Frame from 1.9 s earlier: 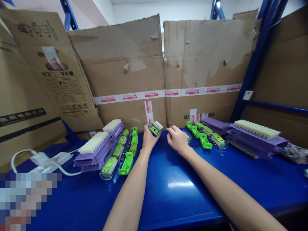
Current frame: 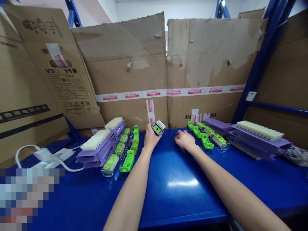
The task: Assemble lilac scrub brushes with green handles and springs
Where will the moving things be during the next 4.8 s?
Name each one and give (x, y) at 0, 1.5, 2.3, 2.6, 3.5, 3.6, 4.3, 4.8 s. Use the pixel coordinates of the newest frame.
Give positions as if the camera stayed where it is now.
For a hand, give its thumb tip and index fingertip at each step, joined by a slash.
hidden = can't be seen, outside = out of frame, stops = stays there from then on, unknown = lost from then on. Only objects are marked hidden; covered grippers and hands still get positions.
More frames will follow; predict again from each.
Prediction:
lilac scrub brush with green end: (158, 128) (159, 128) (160, 129) (161, 129) (163, 131) stops
clear plastic cover: hidden (180, 133) (180, 140) hidden hidden hidden hidden hidden
left hand: (161, 133)/(153, 123) (162, 133)/(153, 123) (162, 134)/(155, 123) (163, 134)/(156, 123) (162, 134)/(163, 124) (163, 134)/(163, 124) (165, 135)/(163, 124) (167, 137)/(165, 125)
right hand: (177, 137)/(178, 135) (177, 128)/(181, 128) (180, 125)/(182, 121) (175, 127)/(175, 122) (169, 128)/(169, 126) (169, 128)/(168, 126) (169, 130)/(170, 121) (171, 130)/(170, 121)

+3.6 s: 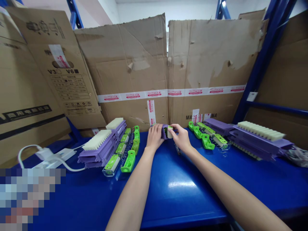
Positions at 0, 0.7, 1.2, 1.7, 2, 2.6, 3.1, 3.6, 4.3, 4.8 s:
left hand: (163, 135)/(164, 125) (166, 135)/(163, 125) (168, 137)/(166, 125) (168, 137)/(168, 127) (167, 138)/(168, 126) (165, 135)/(167, 125) (165, 136)/(169, 126) (165, 133)/(169, 125) (164, 134)/(167, 124) (165, 134)/(169, 126)
right hand: (170, 129)/(169, 127) (170, 130)/(171, 122) (172, 131)/(171, 121) (172, 131)/(170, 120) (171, 131)/(169, 121) (168, 133)/(168, 121) (169, 133)/(169, 122) (169, 131)/(171, 120) (168, 132)/(170, 121) (170, 124)/(167, 126)

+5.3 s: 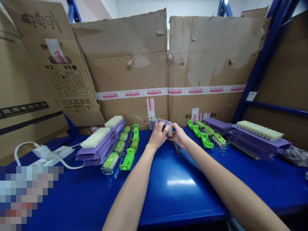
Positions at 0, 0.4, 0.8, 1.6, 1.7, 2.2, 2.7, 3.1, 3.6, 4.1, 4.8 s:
small green brush insert with cream bristles: (170, 131) (167, 128) (163, 126) (164, 127) (164, 127) (166, 130) (170, 131) (168, 127) (164, 124) (158, 120) (155, 126)
clear plastic cover: hidden hidden (177, 135) (174, 132) (174, 131) (168, 130) (171, 131) (169, 126) (164, 123) (158, 120) (155, 126)
left hand: (166, 134)/(170, 126) (166, 133)/(165, 123) (163, 131)/(160, 120) (164, 132)/(161, 120) (163, 132)/(161, 120) (163, 133)/(165, 122) (167, 136)/(170, 123) (168, 133)/(164, 119) (164, 132)/(166, 121) (164, 127)/(152, 115) (161, 127)/(153, 119)
right hand: (171, 124)/(167, 125) (170, 123)/(168, 124) (180, 118)/(175, 118) (177, 131)/(177, 120) (174, 130)/(175, 118) (171, 128)/(172, 117) (172, 127)/(174, 117) (173, 125)/(176, 116) (168, 132)/(166, 117) (167, 133)/(167, 117) (168, 136)/(167, 123)

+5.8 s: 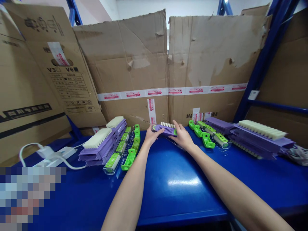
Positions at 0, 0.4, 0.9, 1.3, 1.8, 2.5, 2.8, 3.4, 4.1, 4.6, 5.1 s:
lilac scrub brush with green end: (166, 130) (168, 132) (169, 130) (170, 130) (168, 129) (164, 129) (163, 131) (158, 130) stops
clear plastic cover: (154, 128) (155, 128) (154, 128) (154, 128) (155, 129) hidden hidden (145, 128) stops
lilac scrub brush body: (219, 124) (219, 124) (219, 124) (219, 124) (219, 124) (219, 124) (219, 124) (219, 124) (214, 122) (213, 120) (209, 110)
left hand: (164, 129)/(159, 126) (163, 130)/(159, 127) (160, 125)/(156, 124) (158, 124)/(160, 128) (154, 121)/(158, 122) (153, 122)/(156, 123) (156, 122)/(156, 123) (152, 124)/(144, 125) stops
right hand: (170, 136)/(172, 120) (171, 132)/(181, 120) (177, 125)/(180, 121) (178, 122)/(179, 126) (178, 123)/(181, 121) (169, 137)/(171, 117) (173, 135)/(165, 122) (179, 131)/(176, 117) (209, 120)/(213, 116) (213, 125)/(216, 120) (206, 112)/(214, 107)

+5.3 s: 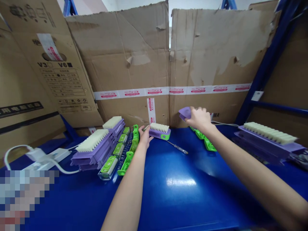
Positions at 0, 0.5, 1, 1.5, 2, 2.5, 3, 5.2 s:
lilac scrub brush with green end: (159, 132) (159, 131) (155, 129) (157, 132) (160, 129) (207, 105) (218, 115) hidden
clear plastic cover: (146, 128) (145, 128) (148, 125) (150, 122) (153, 118) (201, 101) (210, 115) hidden
lilac scrub brush body: (186, 114) (178, 129) (185, 131) stops
left hand: (150, 126)/(145, 125) (151, 125)/(144, 125) (145, 124)/(146, 124) (154, 124)/(157, 124) (154, 121)/(157, 119) (148, 123)/(152, 125) stops
right hand: (185, 118)/(192, 111) (174, 130)/(181, 126) (158, 137)/(159, 118) (165, 141)/(152, 131) (159, 130)/(162, 115) (204, 112)/(214, 100) (214, 119)/(224, 114) unknown

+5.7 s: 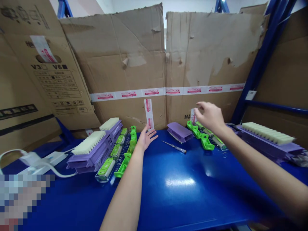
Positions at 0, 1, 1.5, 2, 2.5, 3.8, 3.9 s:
lilac scrub brush body: (180, 132) (167, 130) (168, 131) stops
green plastic handle cap: (207, 143) (207, 143) (207, 143) (202, 137) hidden (176, 141) (174, 138)
left hand: (147, 124)/(151, 126) (147, 124)/(152, 125) (147, 124)/(153, 125) (148, 124)/(153, 125) (157, 126)/(156, 127) (160, 129)/(157, 129) (160, 128)/(157, 128)
right hand: (195, 110)/(197, 106) (176, 133)/(169, 127) (181, 131)/(178, 124) (196, 133)/(200, 132) (199, 147)/(190, 141) (177, 143)/(175, 138) (176, 140)/(175, 135)

